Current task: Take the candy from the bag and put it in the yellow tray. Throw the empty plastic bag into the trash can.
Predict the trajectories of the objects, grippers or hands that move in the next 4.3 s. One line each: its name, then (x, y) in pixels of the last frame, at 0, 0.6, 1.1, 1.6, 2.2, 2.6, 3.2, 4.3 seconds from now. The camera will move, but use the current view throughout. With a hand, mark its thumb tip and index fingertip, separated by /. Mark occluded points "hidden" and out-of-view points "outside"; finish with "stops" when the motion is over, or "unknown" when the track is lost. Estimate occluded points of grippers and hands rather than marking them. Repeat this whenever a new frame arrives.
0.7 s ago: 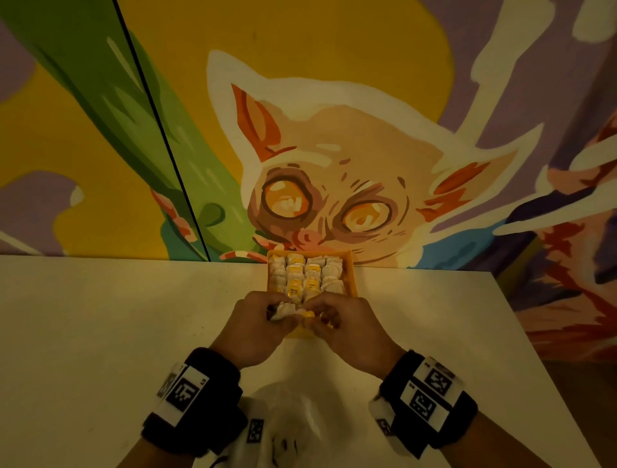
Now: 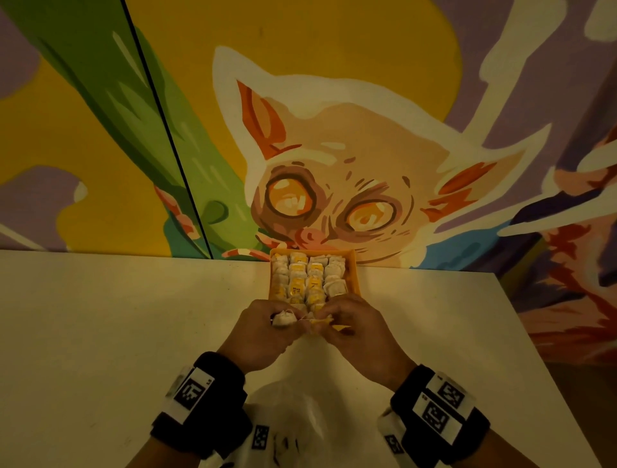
white wrapped candy with yellow label: (317, 319) (345, 312) (343, 313) (342, 312) (341, 309) (337, 305) stops
white wrapped candy: (284, 318) (273, 316) (270, 318) (271, 319) (281, 323) (286, 317) (294, 314) (343, 319)
left hand: (308, 321)/(301, 328) (286, 320)/(293, 320) (282, 322)/(288, 321) (283, 322)/(289, 320) (287, 329)/(292, 314) (293, 323)/(294, 306) (292, 304)/(304, 304) (283, 310)/(284, 303)
right hand: (317, 325)/(317, 318) (345, 311)/(348, 306) (337, 314)/(344, 312) (346, 310)/(342, 307) (349, 317)/(340, 318) (336, 296)/(327, 295) (298, 300)/(298, 298) (346, 312)/(344, 310)

